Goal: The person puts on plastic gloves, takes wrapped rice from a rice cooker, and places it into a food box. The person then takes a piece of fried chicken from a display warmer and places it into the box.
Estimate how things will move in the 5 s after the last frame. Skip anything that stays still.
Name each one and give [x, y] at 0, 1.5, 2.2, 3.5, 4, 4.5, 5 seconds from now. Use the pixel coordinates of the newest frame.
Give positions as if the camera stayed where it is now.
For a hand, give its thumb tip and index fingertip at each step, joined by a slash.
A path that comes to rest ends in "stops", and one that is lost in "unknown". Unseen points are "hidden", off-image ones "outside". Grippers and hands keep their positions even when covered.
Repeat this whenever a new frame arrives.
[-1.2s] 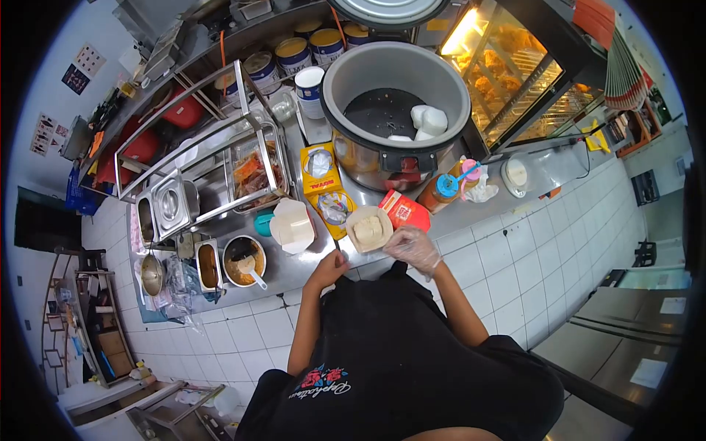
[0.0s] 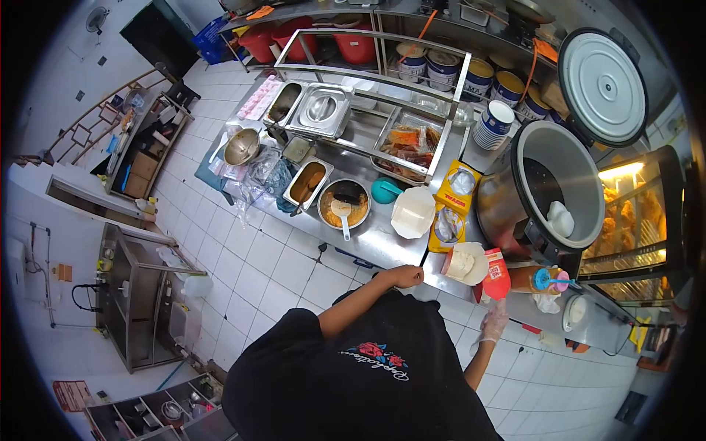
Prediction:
red and white paper food box with rice: [464, 265] [464, 265] [427, 264] [568, 303] stops
piece of fried chicken: hidden hidden hidden hidden hidden [637, 269] [591, 316]
left hand: [421, 282]/[420, 280] [431, 282]/[434, 248] [435, 286]/[434, 274] [563, 327]/[568, 302] [537, 353]/[533, 342] [531, 358]/[527, 349] [553, 340]/[550, 327]
right hand: [499, 301]/[494, 304] [483, 320]/[484, 322] [462, 395]/[461, 394] [582, 358]/[580, 355] [635, 283]/[636, 273] [636, 278]/[639, 264] [589, 325]/[593, 308]

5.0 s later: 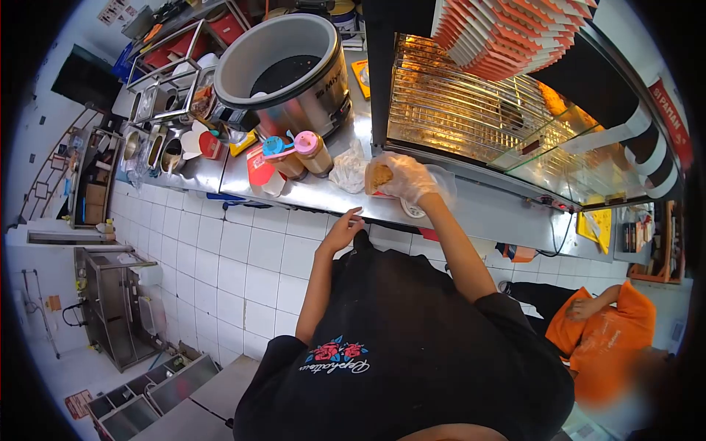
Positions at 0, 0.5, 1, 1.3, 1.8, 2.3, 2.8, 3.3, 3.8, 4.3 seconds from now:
piece of fried chicken: [381, 175] [375, 175] [433, 119] [442, 119] [435, 87] [424, 111] [412, 136] [370, 173] [376, 187] [382, 191]
left hand: [363, 223]/[360, 209] [374, 210]/[354, 166] [372, 215]/[350, 179] [360, 224]/[345, 196] [354, 229]/[351, 215] [330, 236]/[327, 227] [350, 218]/[340, 192] [381, 198]/[375, 159] [379, 201]/[377, 164] [381, 201]/[384, 166]
right hand: [381, 187]/[383, 164] [386, 187]/[377, 167] [427, 135]/[444, 116] [429, 130]/[449, 114] [429, 93]/[442, 86] [435, 97]/[445, 83] [400, 153]/[413, 125] [370, 188]/[375, 169] [377, 189]/[374, 174] [390, 185]/[391, 183]

